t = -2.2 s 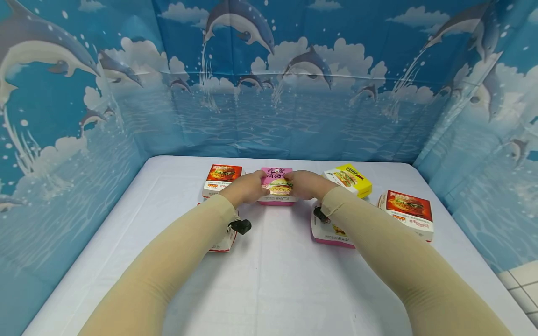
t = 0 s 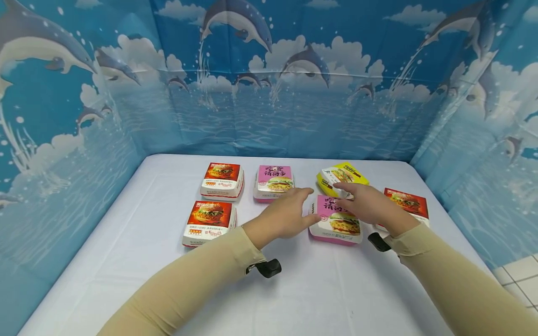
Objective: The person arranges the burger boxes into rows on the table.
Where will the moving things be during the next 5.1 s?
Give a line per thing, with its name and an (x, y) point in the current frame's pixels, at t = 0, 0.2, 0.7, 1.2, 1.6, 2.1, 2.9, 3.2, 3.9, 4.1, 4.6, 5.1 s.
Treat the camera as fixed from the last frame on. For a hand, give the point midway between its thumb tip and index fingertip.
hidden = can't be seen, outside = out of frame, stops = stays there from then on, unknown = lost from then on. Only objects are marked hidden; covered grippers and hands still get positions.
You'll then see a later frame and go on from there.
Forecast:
pink burger box: (336, 219) (336, 219) (339, 220) (338, 221) (339, 220) (338, 220) (337, 220) (331, 218) (307, 224) (300, 224) (291, 226) (289, 228)
left hand: (325, 204) (330, 210) (338, 212) (337, 214) (337, 214) (337, 214) (336, 212) (329, 212) (305, 215) (298, 216) (288, 217) (284, 216)
right hand: (341, 195) (343, 200) (343, 206) (343, 207) (344, 207) (344, 207) (343, 206) (337, 205) (317, 210) (312, 210) (304, 213) (301, 217)

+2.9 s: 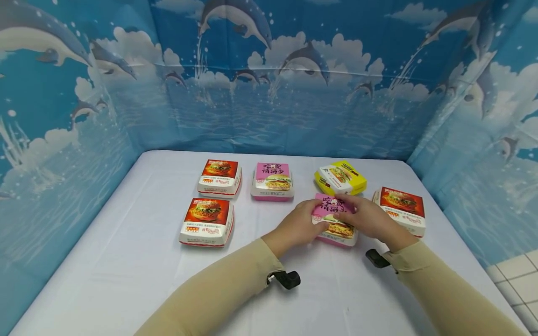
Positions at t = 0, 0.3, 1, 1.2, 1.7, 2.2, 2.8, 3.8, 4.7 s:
pink burger box: (335, 219) (329, 217) (305, 223) (299, 223) (289, 226) (286, 228) stops
left hand: (333, 211) (327, 210) (303, 214) (296, 214) (285, 215) stops
right hand: (341, 205) (335, 204) (314, 208) (310, 209) (302, 212) (298, 215) (297, 218) (296, 218) (294, 225)

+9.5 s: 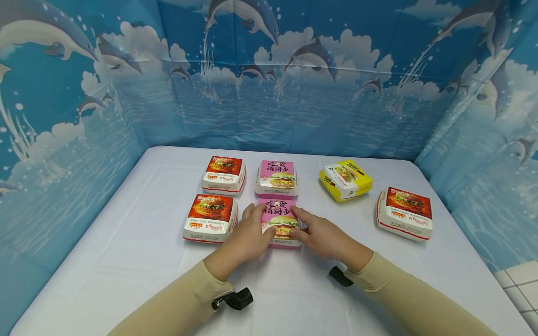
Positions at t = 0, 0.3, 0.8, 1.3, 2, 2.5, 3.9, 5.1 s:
left hand: (278, 216) (279, 216) (282, 216) (294, 211) (320, 200) (339, 184) (345, 171) (343, 173)
right hand: (298, 220) (298, 220) (300, 217) (312, 209) (341, 186) (361, 174) (368, 174) unknown

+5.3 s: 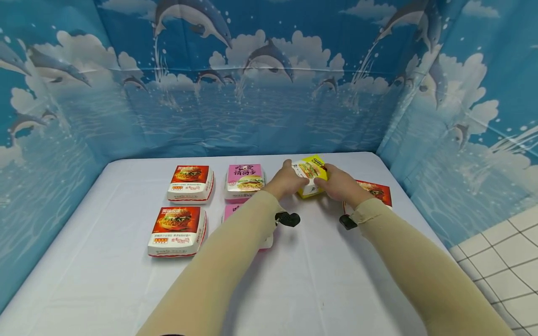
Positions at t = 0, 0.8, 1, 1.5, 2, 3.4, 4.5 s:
yellow burger box: (309, 176) (302, 180) stops
left hand: (307, 169) (301, 175) (300, 177) (300, 178) stops
right hand: (329, 172) (320, 175) (319, 177) (319, 178) (319, 177) (315, 178) (314, 179)

